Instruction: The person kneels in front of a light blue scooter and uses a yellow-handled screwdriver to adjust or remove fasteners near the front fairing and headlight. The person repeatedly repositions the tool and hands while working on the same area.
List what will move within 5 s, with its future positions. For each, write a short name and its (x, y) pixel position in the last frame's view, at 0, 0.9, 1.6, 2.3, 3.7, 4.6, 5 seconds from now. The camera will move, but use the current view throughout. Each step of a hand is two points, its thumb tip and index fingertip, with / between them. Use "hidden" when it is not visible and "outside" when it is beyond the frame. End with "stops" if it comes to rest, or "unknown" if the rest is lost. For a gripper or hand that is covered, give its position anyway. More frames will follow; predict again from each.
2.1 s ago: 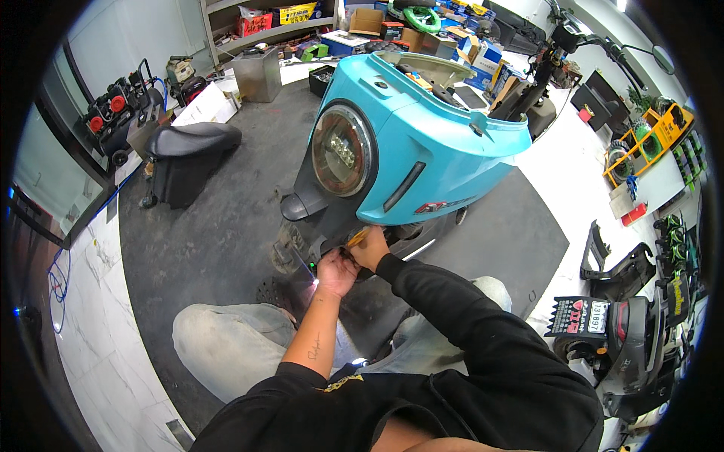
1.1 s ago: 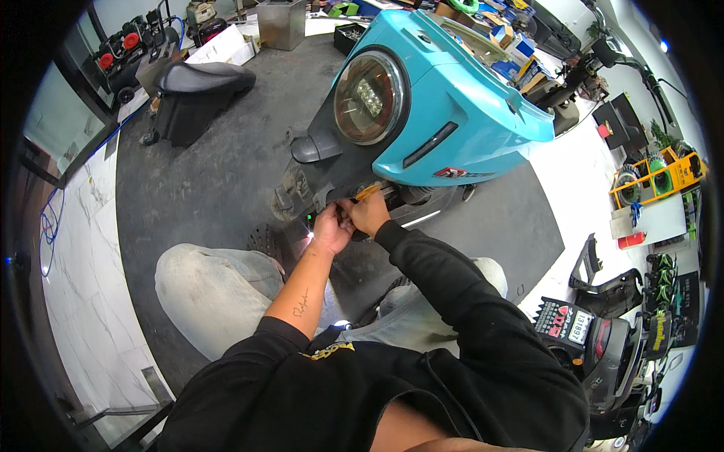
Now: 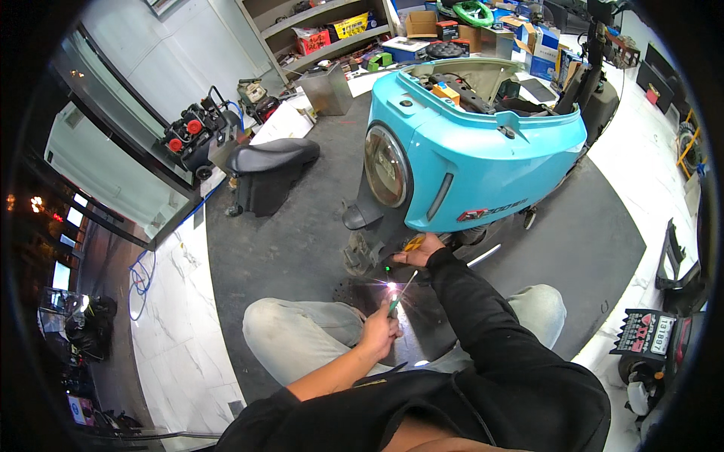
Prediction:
green-handled screwdriver: (397, 301) (268, 233) (270, 240) (267, 242) (275, 238) (293, 229) (291, 231)
left hand: (387, 301)/(394, 314) (252, 238)/(270, 254) (255, 244)/(273, 258) (253, 245)/(270, 261) (259, 242)/(276, 256) (277, 231)/(293, 248) (276, 231)/(292, 249)
right hand: (414, 219)/(396, 232) (421, 213)/(402, 228) (433, 215)/(417, 226) (421, 225)/(415, 224) (416, 239)/(413, 221) (400, 239)/(394, 240) (413, 225)/(392, 249)

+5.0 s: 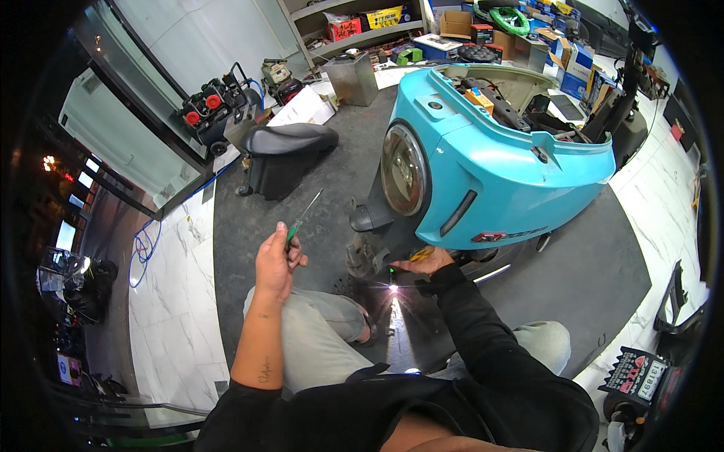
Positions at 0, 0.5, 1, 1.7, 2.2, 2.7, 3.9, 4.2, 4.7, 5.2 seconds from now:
green-handled screwdriver: (296, 225) (318, 216) (295, 222) (300, 222) (302, 221) (299, 221) stops
left hand: (281, 224)/(295, 244) (300, 215)/(315, 234) (277, 224)/(294, 243) (281, 222)/(299, 242) (284, 221)/(301, 240) (281, 222)/(298, 241) stops
right hand: (424, 231)/(399, 252) (419, 245)/(414, 243) (431, 225)/(424, 224) (445, 224)/(429, 222) (437, 229)/(428, 231) (429, 230)/(427, 232) (442, 213)/(428, 215) (436, 227)/(429, 229) (431, 239)/(436, 239) (438, 240)/(441, 234)

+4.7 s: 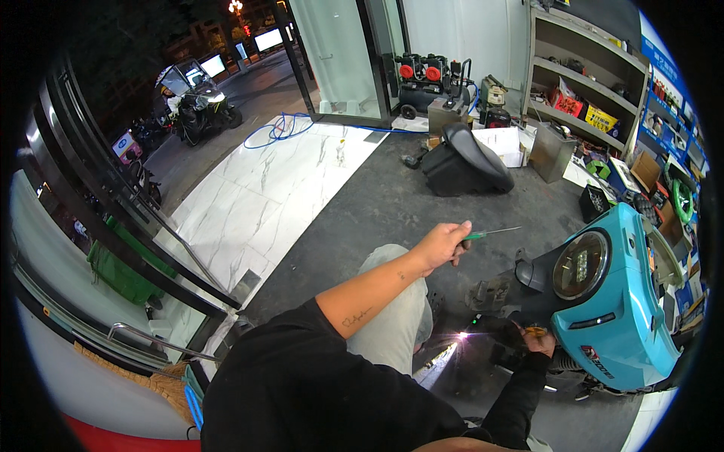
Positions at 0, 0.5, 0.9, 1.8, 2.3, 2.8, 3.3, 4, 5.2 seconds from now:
green-handled screwdriver: (482, 235) (478, 233) (480, 236) (477, 234) (473, 233) (476, 232) (480, 235) (476, 232) (464, 233)
right hand: (525, 325)/(526, 328) (527, 330)/(530, 328) (522, 327)/(526, 324) (526, 326)/(517, 320) (540, 325)/(532, 324) (545, 323)/(541, 317) (560, 323)/(549, 316) (559, 322)/(547, 314) (525, 324)/(516, 316)

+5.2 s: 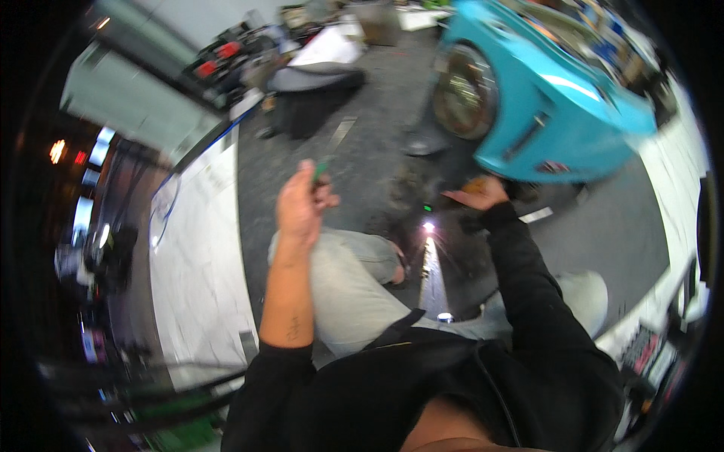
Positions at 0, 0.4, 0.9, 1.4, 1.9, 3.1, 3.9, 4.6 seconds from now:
green-handled screwdriver: (324, 165) (361, 192) (481, 230) hidden hidden hidden hidden hidden
left hand: (306, 163)/(322, 179) (360, 205)/(373, 204) (477, 243)/(471, 237) (451, 196)/(458, 192) (452, 189)/(469, 177) (454, 185)/(468, 183) (460, 197)/(480, 188) (461, 179)/(476, 176)
right hand: (469, 178)/(455, 176) (472, 154)/(449, 156) (481, 228)/(474, 225) (484, 185)/(484, 184) (492, 187)/(491, 174) (430, 263)/(429, 256) (411, 241)/(412, 234) (448, 266)/(441, 256)

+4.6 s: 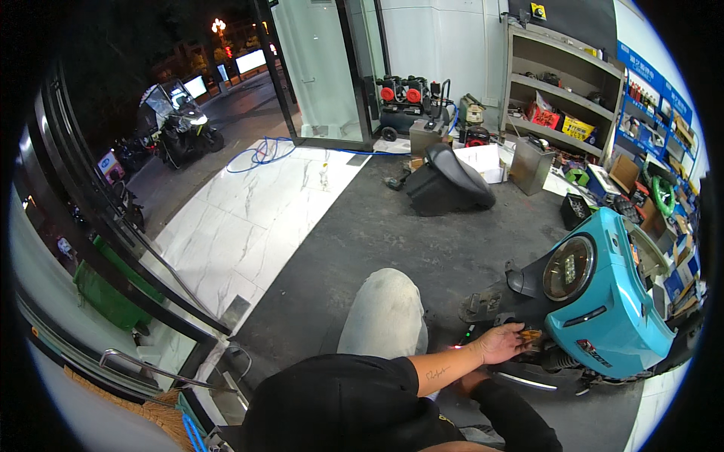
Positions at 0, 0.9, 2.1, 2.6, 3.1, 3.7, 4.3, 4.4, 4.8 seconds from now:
left hand: (520, 326)/(530, 330) (521, 331)/(525, 333) (511, 328)/(526, 329) (509, 326)/(524, 328) stops
right hand: (453, 384)/(453, 374) (540, 362)/(540, 353) (527, 343)/(526, 345) (526, 341)/(528, 339) (530, 342)/(533, 331) (532, 340)/(536, 330) (525, 340)/(524, 339) (522, 340)/(519, 340) (518, 341)/(526, 333)

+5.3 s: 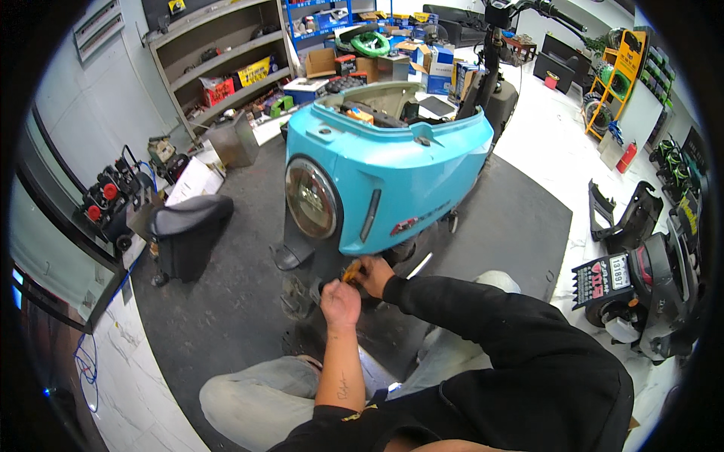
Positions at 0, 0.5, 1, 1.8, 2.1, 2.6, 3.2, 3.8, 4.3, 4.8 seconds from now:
left hand: (335, 282)/(341, 271) (335, 283)/(341, 265) (331, 285)/(337, 262) (344, 288)/(344, 282) (341, 286)/(341, 281) (339, 288)/(335, 285) (345, 286)/(344, 282) (342, 287)/(341, 288) stops
right hand: (353, 273)/(356, 267) (354, 271)/(354, 262) (354, 271)/(353, 267) (340, 282)/(349, 273) stops

